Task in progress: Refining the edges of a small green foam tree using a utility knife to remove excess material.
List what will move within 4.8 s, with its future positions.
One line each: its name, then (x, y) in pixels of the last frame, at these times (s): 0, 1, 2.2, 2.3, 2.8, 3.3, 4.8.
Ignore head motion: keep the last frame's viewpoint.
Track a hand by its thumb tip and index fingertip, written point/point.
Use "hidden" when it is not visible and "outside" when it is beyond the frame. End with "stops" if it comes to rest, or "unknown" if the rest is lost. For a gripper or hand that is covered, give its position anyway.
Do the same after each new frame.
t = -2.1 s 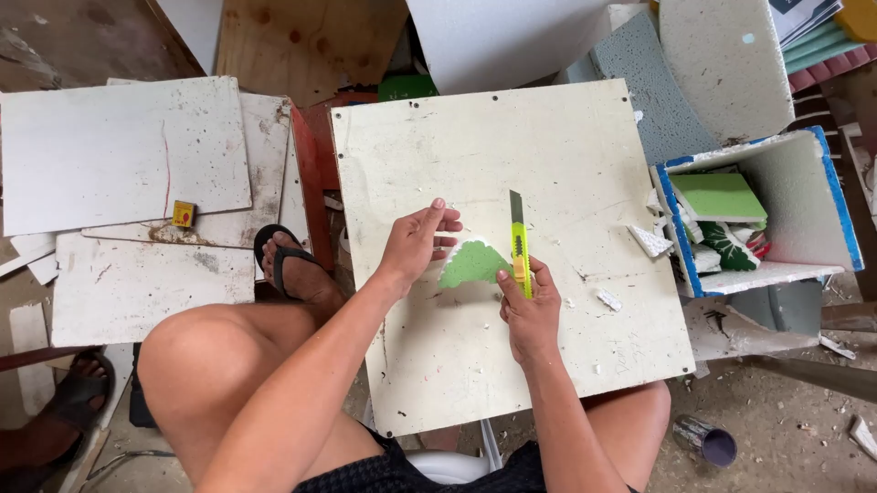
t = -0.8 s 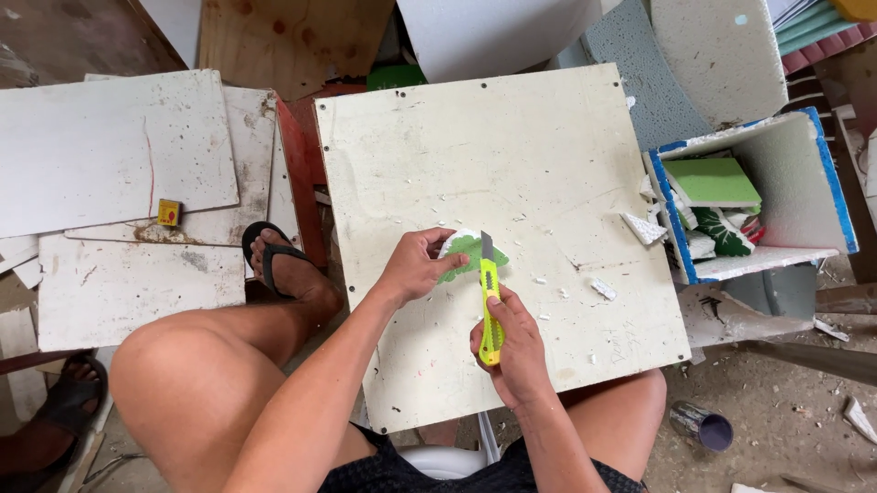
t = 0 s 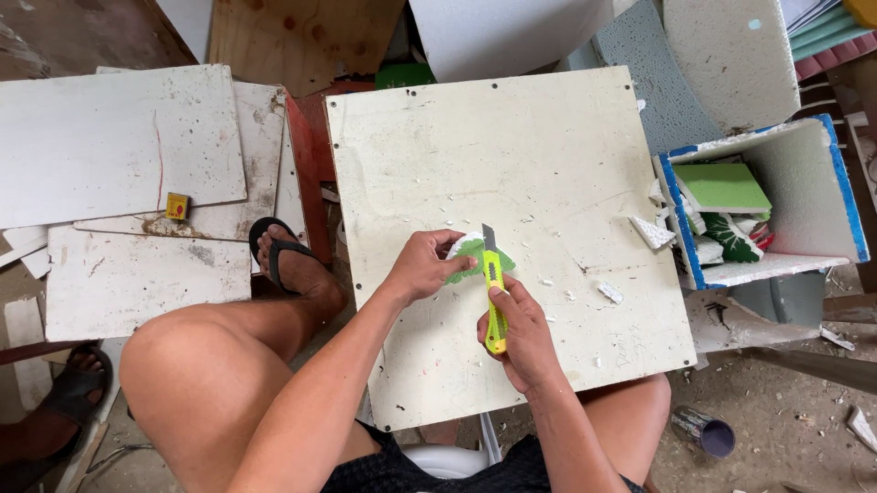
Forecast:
right hand: (496, 289)/(488, 275) (510, 311)/(507, 275) (502, 301)/(506, 272) (499, 304)/(508, 273) (512, 307)/(518, 278) (506, 305)/(511, 276) (502, 313)/(502, 278)

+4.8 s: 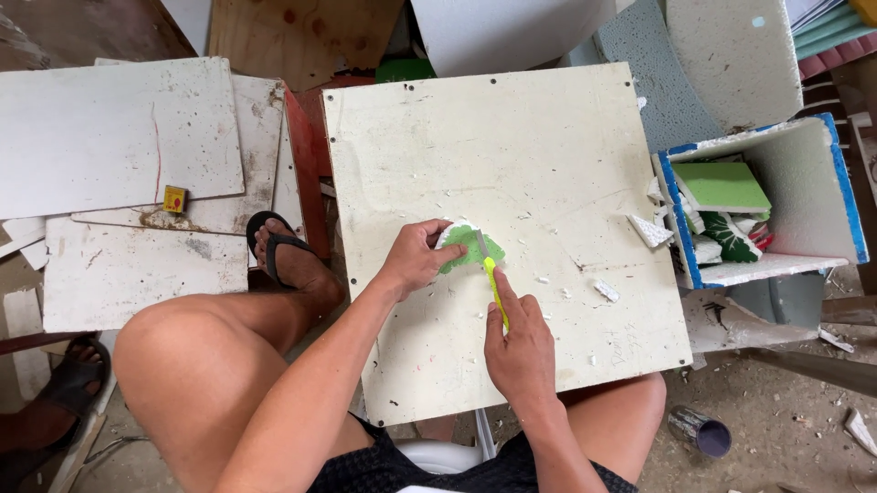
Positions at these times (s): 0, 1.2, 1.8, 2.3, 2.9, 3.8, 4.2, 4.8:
right hand: (497, 310)/(498, 274) (507, 301)/(508, 270) (513, 304)/(516, 274) (508, 300)/(507, 271) (509, 295)/(513, 265) (511, 302)/(510, 269) (512, 299)/(511, 268) (500, 301)/(501, 269)

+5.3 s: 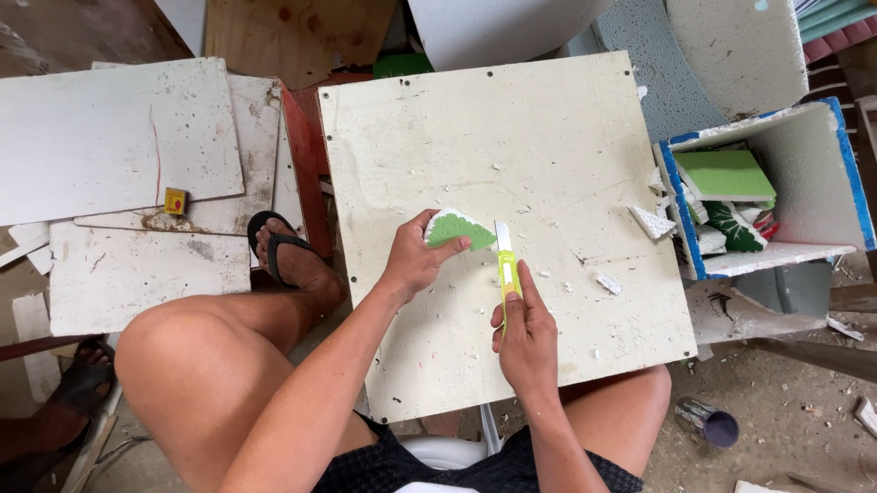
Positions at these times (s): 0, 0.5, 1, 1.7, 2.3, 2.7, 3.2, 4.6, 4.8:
small green foam tree: (456, 230) (455, 230) (458, 230) (474, 242) (447, 235) (440, 226) stops
yellow-green utility knife: (508, 277) (498, 278) (512, 275) (527, 246) (512, 241) (485, 280) (487, 281) stops
left hand: (472, 241)/(457, 220) (472, 244)/(458, 221) (473, 246)/(459, 222) (366, 181)/(413, 195) (442, 251)/(434, 230) (451, 239)/(419, 211) (452, 239)/(448, 223) (448, 239)/(437, 223) (455, 240)/(445, 224)
right hand: (515, 298)/(520, 268) (506, 296)/(508, 266) (521, 293)/(524, 261) (507, 260)/(527, 241) (503, 257)/(511, 240) (489, 307)/(493, 271) (490, 306)/(494, 270) (514, 295)/(512, 265) (508, 295)/(503, 266)

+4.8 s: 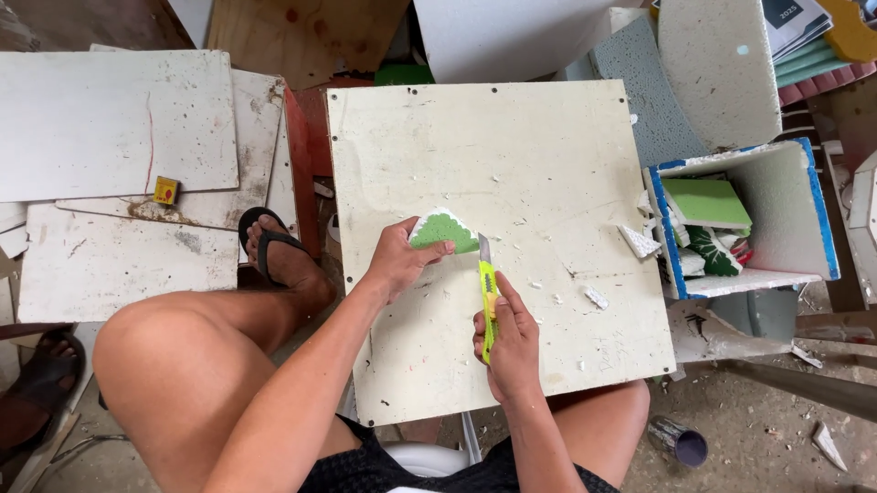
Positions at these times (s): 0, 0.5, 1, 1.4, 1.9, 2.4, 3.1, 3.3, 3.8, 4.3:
right hand: (502, 303)/(498, 275) (500, 298)/(495, 270) (496, 286)/(491, 260) (497, 291)/(491, 264) (504, 283)/(495, 259) (493, 312)/(495, 275) (490, 300)/(491, 265) (489, 296)/(493, 262) (480, 290)/(492, 261) (481, 288)/(490, 261)

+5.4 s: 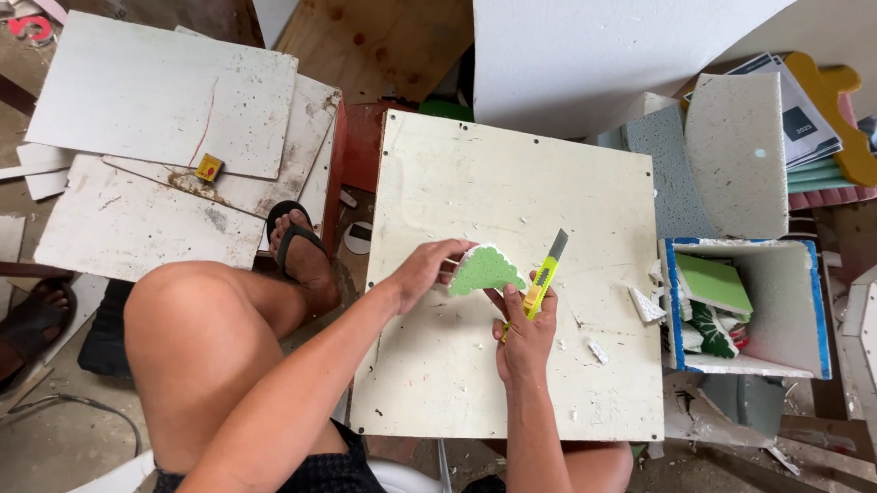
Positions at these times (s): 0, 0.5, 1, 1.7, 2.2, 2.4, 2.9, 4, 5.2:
yellow-green utility knife: (541, 281) (548, 280) (519, 286) (513, 282) (514, 281) (514, 281) (513, 278) (514, 286) (516, 300)
left hand: (467, 248)/(477, 254) (479, 284)/(475, 258) (484, 268)/(482, 243) (482, 271)/(482, 243) (485, 273)/(485, 244) (485, 275)/(484, 246) (484, 274)/(483, 247) (485, 279)/(484, 251) (485, 267)/(477, 245)
right hand: (511, 285)/(531, 277) (545, 293)/(540, 280) (517, 309)/(531, 273) (511, 311)/(522, 275) (512, 310)/(521, 274) (512, 313)/(522, 276) (512, 312)/(521, 274) (513, 309)/(521, 276) (518, 314)/(534, 286)

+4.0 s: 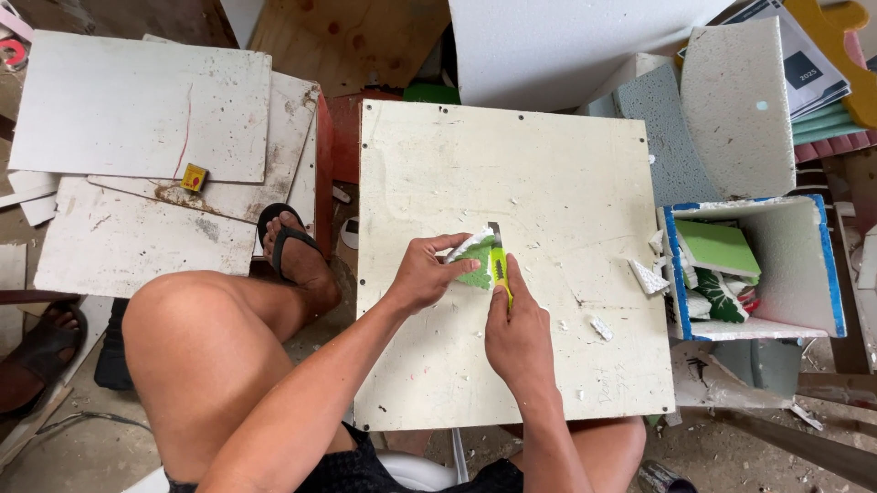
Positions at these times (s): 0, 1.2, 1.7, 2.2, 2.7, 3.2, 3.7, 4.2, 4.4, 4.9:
yellow-green utility knife: (500, 271) (505, 285) (489, 285) (485, 283) (521, 285) (506, 277) (490, 283) (487, 282) (487, 281) (501, 269)
right hand: (500, 295)/(507, 260) (506, 300)/(523, 268) (490, 300)/(503, 269) (486, 299)/(496, 267) (530, 295)/(531, 269) (508, 300)/(512, 267) (500, 298)/(496, 273) (495, 298)/(493, 274) (495, 296)/(493, 271) (510, 285)/(509, 258)

